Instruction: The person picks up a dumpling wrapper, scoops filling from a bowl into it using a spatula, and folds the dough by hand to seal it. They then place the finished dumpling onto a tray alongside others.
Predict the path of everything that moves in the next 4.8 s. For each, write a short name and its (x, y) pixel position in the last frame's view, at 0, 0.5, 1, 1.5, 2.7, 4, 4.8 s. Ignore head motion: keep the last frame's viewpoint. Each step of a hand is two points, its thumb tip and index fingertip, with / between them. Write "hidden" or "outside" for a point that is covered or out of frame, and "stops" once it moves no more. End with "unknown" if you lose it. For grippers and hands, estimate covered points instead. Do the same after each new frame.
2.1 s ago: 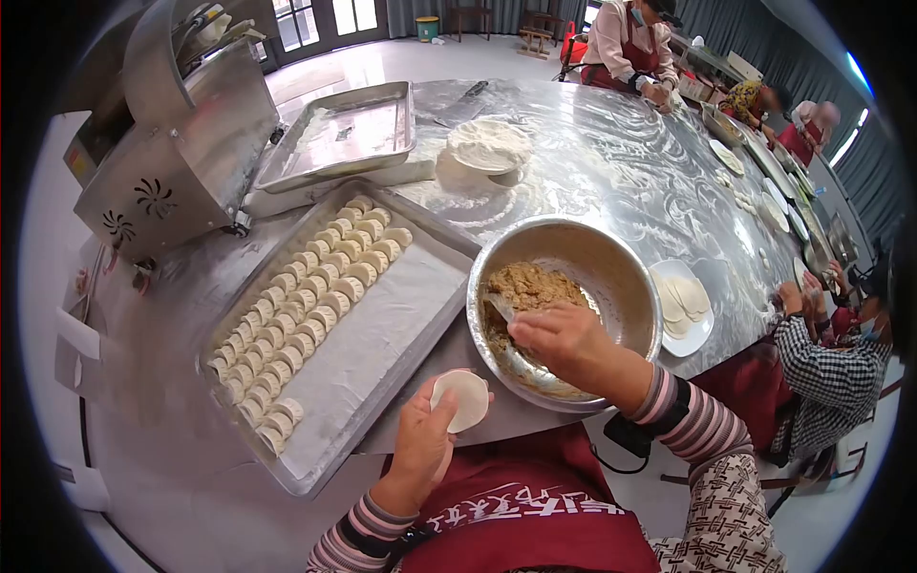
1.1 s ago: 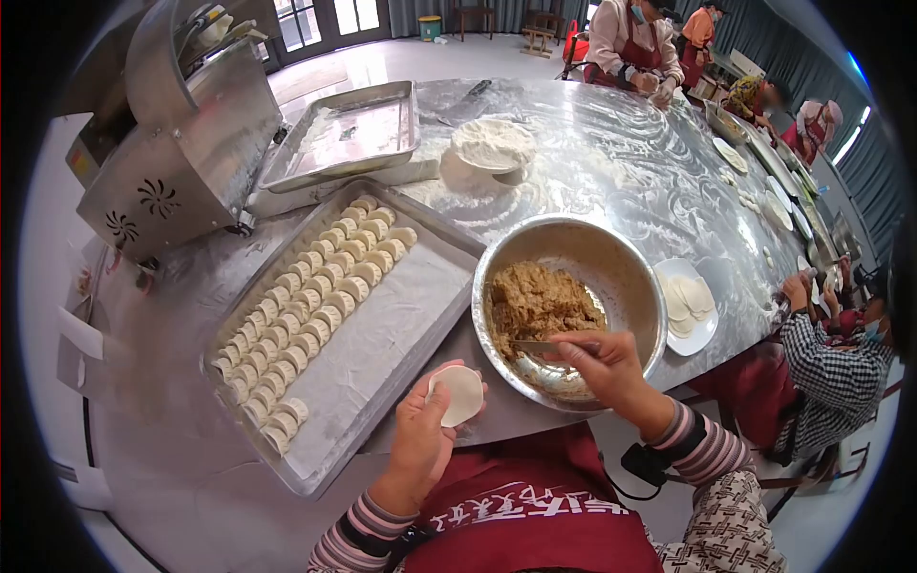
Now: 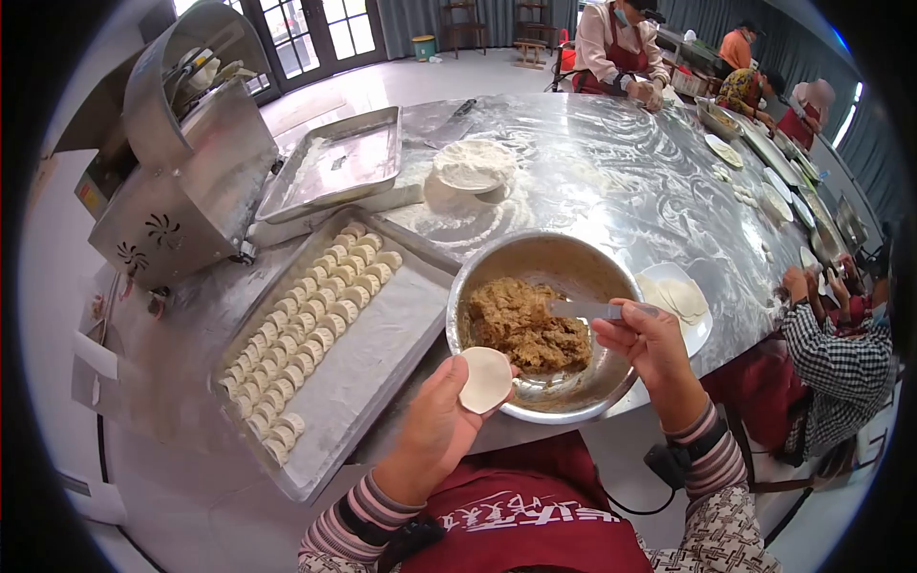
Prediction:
round white dumpling wrapper: (484, 378) (482, 371) (423, 370) (423, 383) (422, 395) (425, 395) (455, 370)
flat metal spatula: (595, 311) (497, 395) (528, 364) (520, 363) (512, 361) (505, 355) (481, 406)
left hand: (456, 352)/(494, 353) (437, 347)/(489, 342) (376, 351)/(428, 340) (380, 365)/(422, 354) (384, 376)/(424, 369) (385, 376)/(427, 369) (414, 348)/(459, 339)
right hand: (630, 304)/(614, 301) (538, 446)/(527, 434) (555, 377)/(549, 361) (546, 363)/(537, 357) (536, 371)/(530, 359) (519, 364)/(512, 355) (520, 458)/(509, 445)

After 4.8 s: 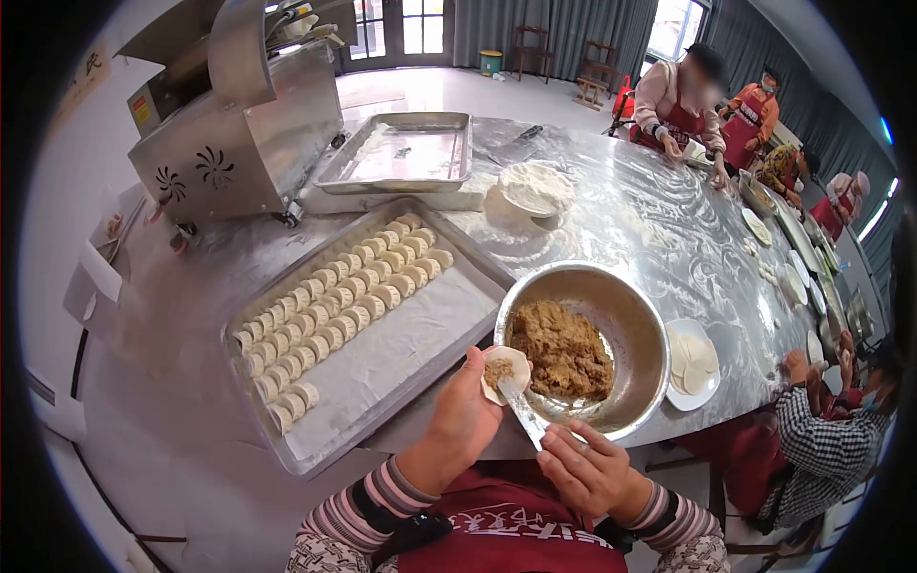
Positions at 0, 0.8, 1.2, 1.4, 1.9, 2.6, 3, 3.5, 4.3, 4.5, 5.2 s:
round white dumpling wrapper: (503, 374) (516, 403) (514, 399) (507, 391) (531, 404) (522, 410) (533, 422) (530, 419) stops
flat metal spatula: (526, 411) (562, 391) (579, 387) (617, 365) (612, 372) (605, 382) stops
left hand: (471, 345)/(512, 346) (487, 359)/(534, 370) (488, 360)/(535, 378) (477, 359)/(521, 368) (495, 364)/(545, 375) (530, 424)/(525, 376) (541, 435)/(543, 398) (528, 425)/(532, 399) (535, 430)/(534, 398) (539, 427)/(540, 400) (534, 423)/(525, 389)
right hand: (551, 465)/(545, 451) (620, 375)/(606, 379) (637, 367)/(625, 368) (658, 366)/(650, 364) (570, 422)/(570, 408) (541, 424)/(542, 405) (548, 432)/(552, 409) (550, 434)/(557, 412) (547, 422)/(557, 412) stops

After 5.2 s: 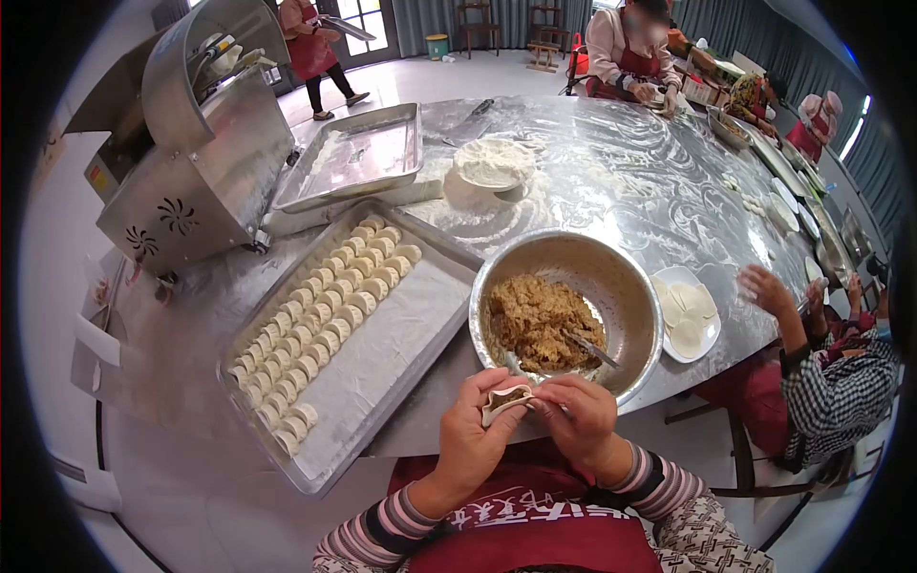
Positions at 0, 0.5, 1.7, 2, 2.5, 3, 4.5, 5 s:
left hand: (520, 407)/(504, 373) (518, 408)/(518, 378) (511, 402)/(508, 371) (515, 409)/(525, 377) (514, 402)/(514, 368) (506, 407)/(510, 366) (512, 409)/(492, 359) (518, 423)/(527, 400)
right hand: (532, 402)/(538, 390) (532, 402)/(537, 392) (524, 401)/(533, 379) (529, 401)/(538, 382) (524, 397)/(533, 387) (518, 406)/(524, 392) (509, 405)/(510, 397) (500, 434)/(480, 403)

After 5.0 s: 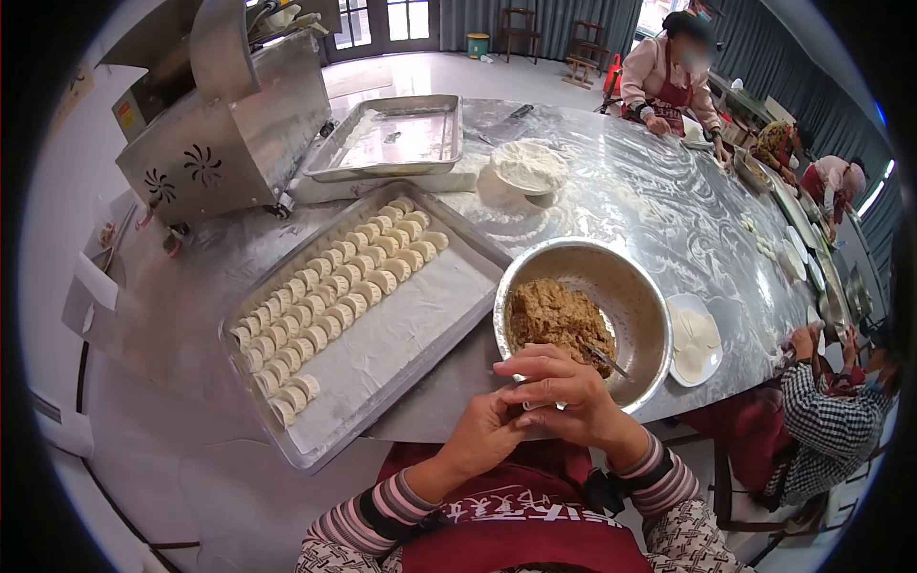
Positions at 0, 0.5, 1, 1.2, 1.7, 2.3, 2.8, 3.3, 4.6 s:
left hand: (533, 419)/(544, 397) (527, 416)/(535, 395) (526, 410)/(530, 382) (530, 408)/(526, 373) (530, 402)/(527, 367) (536, 397)/(528, 364) (540, 405)/(536, 369) (511, 383)/(547, 374) (508, 350)/(565, 375)
right hand: (520, 427)/(507, 392) (508, 424)/(497, 409) (510, 419)/(500, 401) (515, 408)/(511, 374) (520, 400)/(519, 365) (525, 392)/(527, 361) (529, 399)/(528, 374) (530, 408)/(524, 386) (528, 429)/(509, 423)

